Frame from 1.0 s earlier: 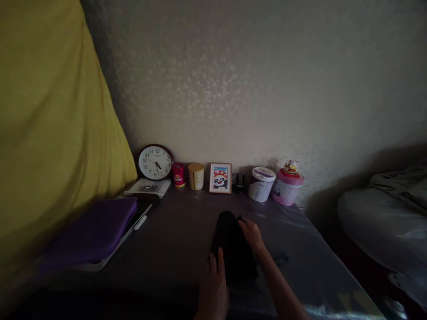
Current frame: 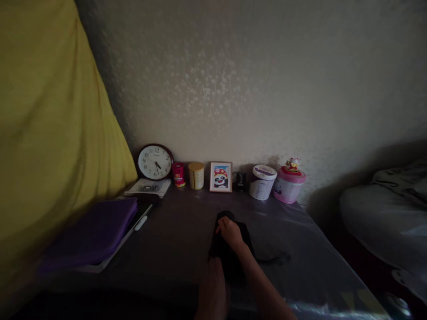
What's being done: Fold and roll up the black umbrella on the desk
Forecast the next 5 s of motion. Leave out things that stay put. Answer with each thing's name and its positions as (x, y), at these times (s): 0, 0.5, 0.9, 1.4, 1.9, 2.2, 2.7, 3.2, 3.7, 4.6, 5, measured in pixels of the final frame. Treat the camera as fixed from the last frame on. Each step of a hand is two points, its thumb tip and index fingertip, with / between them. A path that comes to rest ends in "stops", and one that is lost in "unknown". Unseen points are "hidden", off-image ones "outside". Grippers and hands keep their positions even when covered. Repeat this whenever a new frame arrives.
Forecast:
left hand: (218, 282)/(217, 260) (218, 284)/(222, 251) (219, 282)/(218, 256) (219, 285)/(216, 251) (219, 282)/(220, 255) (219, 281)/(215, 253) (217, 271)/(211, 250) (218, 268)/(214, 253) (218, 275)/(210, 253) (220, 282)/(211, 256) (219, 284)/(209, 255)
right hand: (220, 221)/(219, 223) (220, 223)/(217, 227) (222, 255)/(213, 253) (225, 216)/(221, 214) (217, 251)/(210, 255) (253, 233)/(249, 232) (239, 239)/(233, 234) (252, 231)/(250, 230) (245, 228)/(242, 229) (227, 223)/(225, 220) (217, 228)/(214, 228)

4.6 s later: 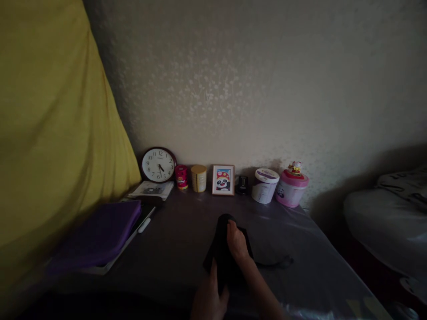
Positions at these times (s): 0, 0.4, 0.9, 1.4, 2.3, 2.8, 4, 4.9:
black folding umbrella: (224, 251) (225, 251) (225, 249) (225, 251) (224, 250) (225, 248) (220, 252) (216, 247)
left hand: (222, 286)/(213, 259) (222, 289)/(211, 259) (223, 289)/(216, 257) (220, 287)/(213, 259) (221, 278)/(213, 256) (222, 276)/(213, 255) (218, 285)/(206, 259) (215, 284)/(209, 253)
right hand: (229, 226)/(227, 223) (220, 232)/(216, 231) (220, 238)/(214, 240) (221, 224)/(216, 227) (244, 237)/(243, 236) (235, 225)/(233, 228) (216, 234)/(213, 230) (218, 249)/(210, 245)

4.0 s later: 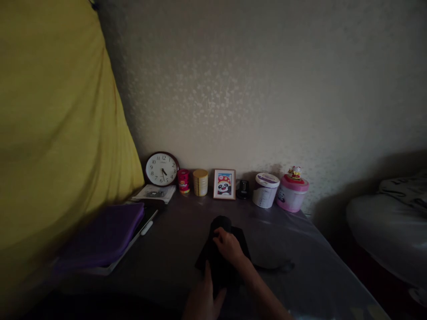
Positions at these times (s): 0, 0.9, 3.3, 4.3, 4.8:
black folding umbrella: (220, 255) (217, 250) (232, 256) (229, 253) (228, 254)
left hand: (219, 288)/(207, 262) (215, 288)/(210, 256) (225, 282)/(212, 264) (223, 284)/(212, 263) unknown
right hand: (217, 237)/(214, 233) (218, 252)/(211, 248) (260, 254)/(253, 249) (233, 232)/(232, 228) (219, 236)/(220, 231)

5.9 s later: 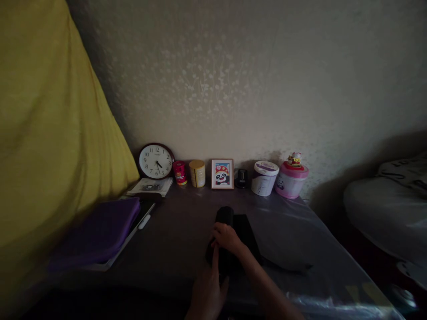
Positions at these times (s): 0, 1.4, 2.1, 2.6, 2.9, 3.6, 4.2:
left hand: (222, 277)/(214, 246) (221, 275)/(214, 256) (220, 279)/(218, 248) (222, 275)/(213, 250) (222, 275)/(213, 249) (220, 277)/(211, 250) (219, 276)/(206, 251)
right hand: (215, 231)/(211, 234) (212, 230)/(209, 230) (214, 273)/(210, 280) (251, 234)/(250, 231) (241, 228)/(241, 223) (219, 227)/(219, 222) (215, 229)/(214, 233)

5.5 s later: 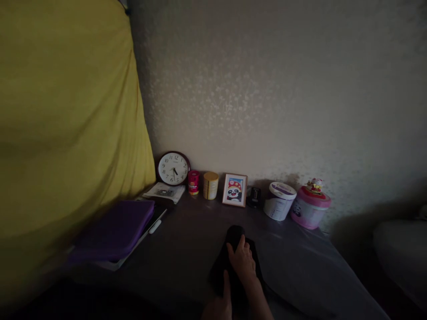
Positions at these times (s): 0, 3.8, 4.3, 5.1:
black folding umbrella: (234, 265) (249, 268) (246, 268) (243, 268)
right hand: (231, 245)/(243, 236) (251, 244)/(250, 240) (245, 245)/(248, 242) (244, 247)/(245, 243)

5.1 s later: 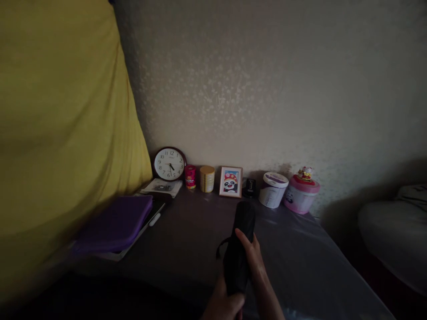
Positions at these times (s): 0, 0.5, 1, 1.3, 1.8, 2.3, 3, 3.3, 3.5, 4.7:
black folding umbrella: (239, 249) (241, 251) (240, 250) (238, 247) (230, 243) (227, 247) (227, 246) (226, 243) (226, 244) (223, 249)
left hand: (244, 296)/(234, 263) (248, 296)/(241, 267) unknown
right hand: (239, 230)/(240, 227) (243, 230)/(239, 230) (241, 232)/(240, 231) (234, 234)/(240, 231) (230, 238)/(241, 225) (235, 242)/(232, 244) (236, 245)/(233, 247) (229, 238)/(228, 244) (224, 237)/(223, 242) (224, 242)/(219, 233)

